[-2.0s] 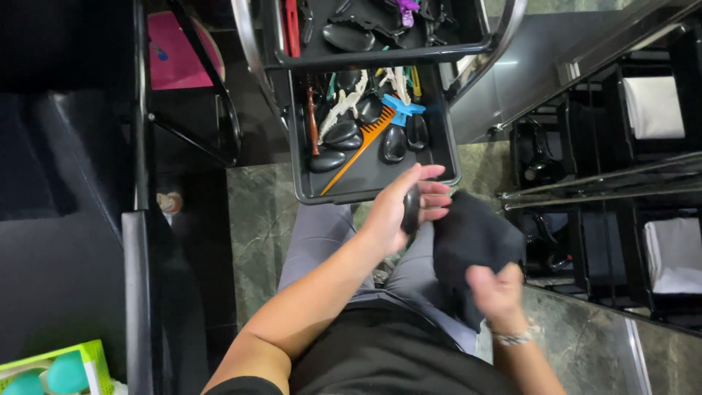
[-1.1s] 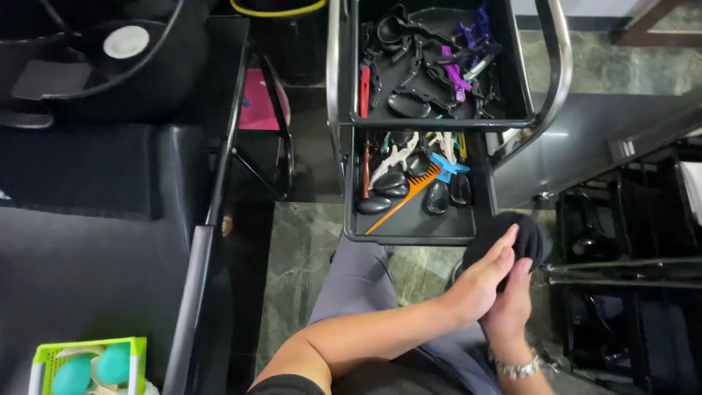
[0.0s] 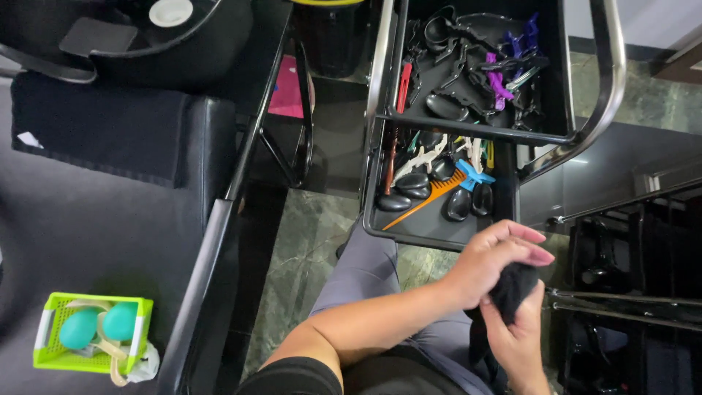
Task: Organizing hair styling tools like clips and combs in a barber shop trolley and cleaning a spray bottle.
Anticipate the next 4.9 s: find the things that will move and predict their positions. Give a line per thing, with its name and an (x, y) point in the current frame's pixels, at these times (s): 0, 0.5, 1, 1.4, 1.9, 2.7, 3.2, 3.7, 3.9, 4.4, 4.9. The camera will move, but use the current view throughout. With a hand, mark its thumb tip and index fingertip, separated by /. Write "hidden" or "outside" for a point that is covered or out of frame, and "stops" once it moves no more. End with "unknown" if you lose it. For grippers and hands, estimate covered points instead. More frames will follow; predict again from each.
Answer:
black cloth: (512, 291) (509, 300) (488, 285) (487, 285) (531, 294) (555, 275) (507, 275) (492, 291) (490, 297) (482, 301) (488, 293)
glossy black oval ear cover: hidden hidden hidden hidden (500, 261) (519, 279) (531, 290) hidden hidden hidden hidden
left hand: (526, 251)/(541, 241) (537, 251)/(540, 263) (515, 233)/(529, 273) (520, 239)/(531, 286) (503, 223)/(504, 230) (551, 289)/(567, 290) (538, 295)/(543, 277) (508, 243)/(503, 257) (513, 253)/(515, 267) (520, 246)/(531, 269) (501, 234)/(495, 260)
right hand: (484, 297)/(504, 273) (477, 313)/(497, 329) (457, 311)/(470, 320) (468, 304)/(475, 313) (524, 304)/(530, 281) (575, 287)/(570, 273) (570, 271)/(545, 279) (475, 293)/(483, 295) (470, 307)/(476, 306) (462, 311)/(471, 319) (477, 290)/(478, 296)

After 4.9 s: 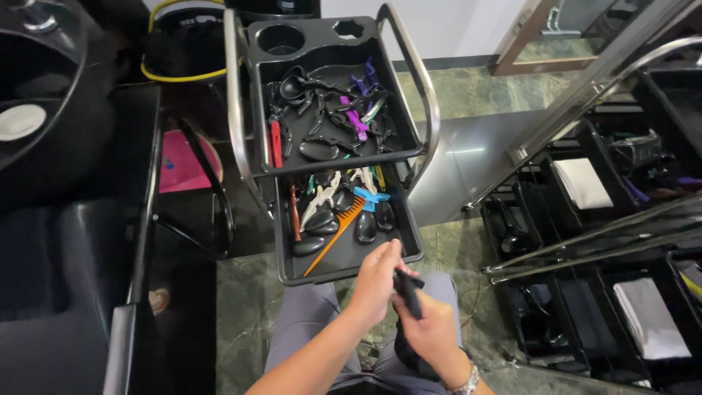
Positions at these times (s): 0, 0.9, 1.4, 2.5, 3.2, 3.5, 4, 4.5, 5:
black cloth: (408, 298) (411, 306) (439, 297) (432, 260) (448, 273) (421, 266) (420, 317) (397, 301) (400, 296)
glossy black oval ear cover: (318, 150) hidden hidden (438, 299) (442, 291) (443, 287) (419, 271) (394, 255) hidden
left hand: (398, 243)/(401, 268) (350, 139)/(334, 151) (364, 162)/(359, 176) (439, 276)/(451, 281) (436, 271)/(448, 276) (441, 275)/(444, 295) (444, 280)/(426, 290) (408, 255)/(410, 254) (409, 243)/(409, 267)
right hand: (398, 300)/(402, 305) (433, 281)/(426, 273) (473, 297)/(456, 288) (466, 277)/(447, 267) (452, 292)/(445, 278) (460, 282)/(440, 278) (446, 279)/(427, 276) (387, 309)/(385, 306) (390, 324)/(400, 315)

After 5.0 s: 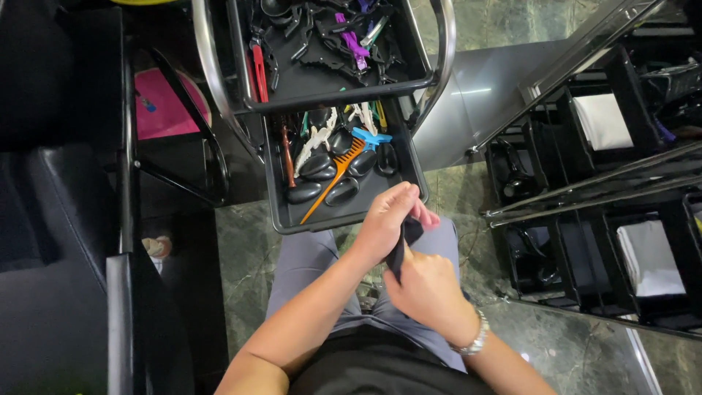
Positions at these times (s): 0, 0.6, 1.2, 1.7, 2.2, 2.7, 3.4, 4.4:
black cloth: (403, 244) (402, 247) (403, 247) (398, 261) (407, 245) (409, 239) (439, 218) (419, 257)
left hand: (415, 188)/(414, 215) (421, 199)/(420, 221) (420, 200)/(426, 227) (408, 187)/(408, 217) (423, 184)/(433, 210) (426, 186)/(433, 209) (428, 206)/(450, 221) (426, 218)/(427, 214)
right hand: (392, 271)/(403, 263) (395, 273)/(405, 248) (407, 272)/(415, 271) (393, 278)/(413, 283) (390, 268)/(403, 269) (387, 260)/(401, 245) (444, 222)/(451, 197) (405, 264)/(407, 244)

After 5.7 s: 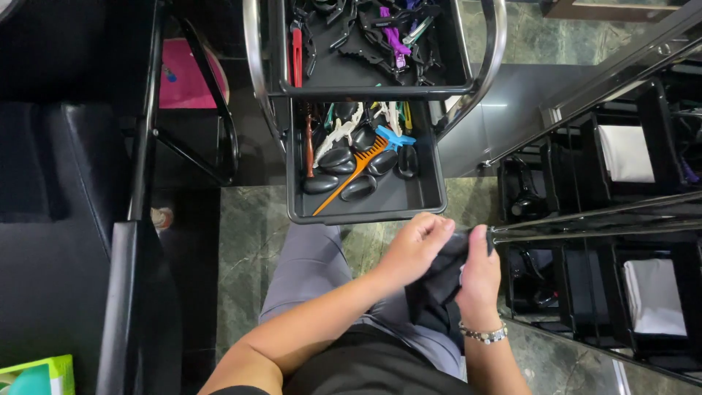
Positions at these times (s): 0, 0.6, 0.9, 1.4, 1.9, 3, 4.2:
black cloth: (439, 280) (466, 268) (465, 262) (466, 271) (451, 261) (450, 220) (427, 340)
glossy black oval ear cover: hidden hidden (468, 254) (461, 247) (393, 190) stops
bright purple hair clip: (394, 37) (394, 37) (394, 37) (394, 37) (394, 37) (435, 230) (410, 342)
left hand: (450, 222)/(443, 241) (471, 258)/(469, 256) (473, 268)/(469, 259) (455, 257)/(452, 248) (401, 108)/(397, 111) (426, 217)/(438, 217) (396, 331)/(413, 330)
right hand: (480, 233)/(467, 238) (498, 240)/(477, 245) (506, 223)/(474, 254) (510, 212)/(488, 237) (512, 219)/(476, 211) (447, 245)/(455, 195) (456, 315)/(429, 275)

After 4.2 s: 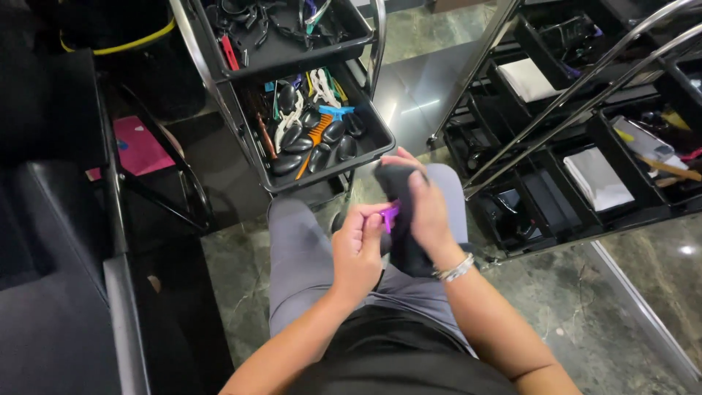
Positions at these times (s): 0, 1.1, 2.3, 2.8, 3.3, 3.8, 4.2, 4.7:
black cloth: (404, 214) (403, 198) (383, 193) (399, 205) (398, 208) (401, 207) (403, 200) (404, 192)
bright purple hair clip: (389, 215) (380, 169) (367, 155) (351, 161) (350, 164) (387, 181) (396, 173) (374, 182)
left hand: (375, 213)/(389, 209) (369, 167)/(374, 157) (360, 158)/(375, 163) (361, 160)/(366, 159) (345, 168)/(363, 188) (366, 175)/(375, 198) (378, 180)/(369, 192) (343, 173)/(360, 195)
right hand: (415, 177)/(386, 164) (408, 192)/(413, 176) (372, 196)/(372, 197) (389, 182)/(390, 191) (388, 186)/(392, 205) (392, 187)/(394, 194) (397, 173)/(402, 180) (394, 189)/(396, 187)

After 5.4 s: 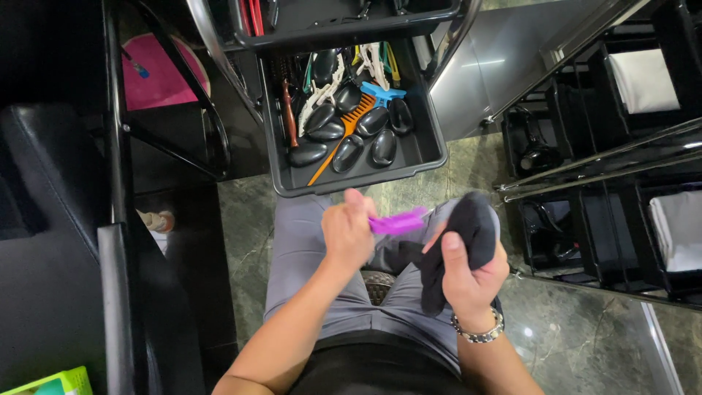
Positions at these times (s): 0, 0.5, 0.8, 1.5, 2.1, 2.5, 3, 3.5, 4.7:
black cloth: (461, 241) (399, 241) (419, 234) (430, 271) (420, 286) (419, 275) (421, 289) (435, 297) (430, 247)
bright purple hair clip: (393, 224) (400, 214) (397, 213) (405, 229) (414, 247) (422, 262) (412, 251) (424, 246) (417, 233)
left hand: (355, 195)/(368, 228) (363, 193)/(365, 230) (366, 190)/(370, 232) (366, 194)/(361, 229) (374, 206)/(366, 240) (384, 213)/(369, 250) (379, 203)/(365, 242) (387, 201)/(378, 234) (411, 231)/(398, 244)
right hand: (449, 228)/(443, 248) (398, 234)/(394, 208) (415, 229)/(415, 194) (407, 257)/(413, 245) (403, 257)/(409, 245) (417, 265)/(407, 271) (414, 270)/(407, 261) (459, 268)/(445, 277) (443, 209)/(434, 219)

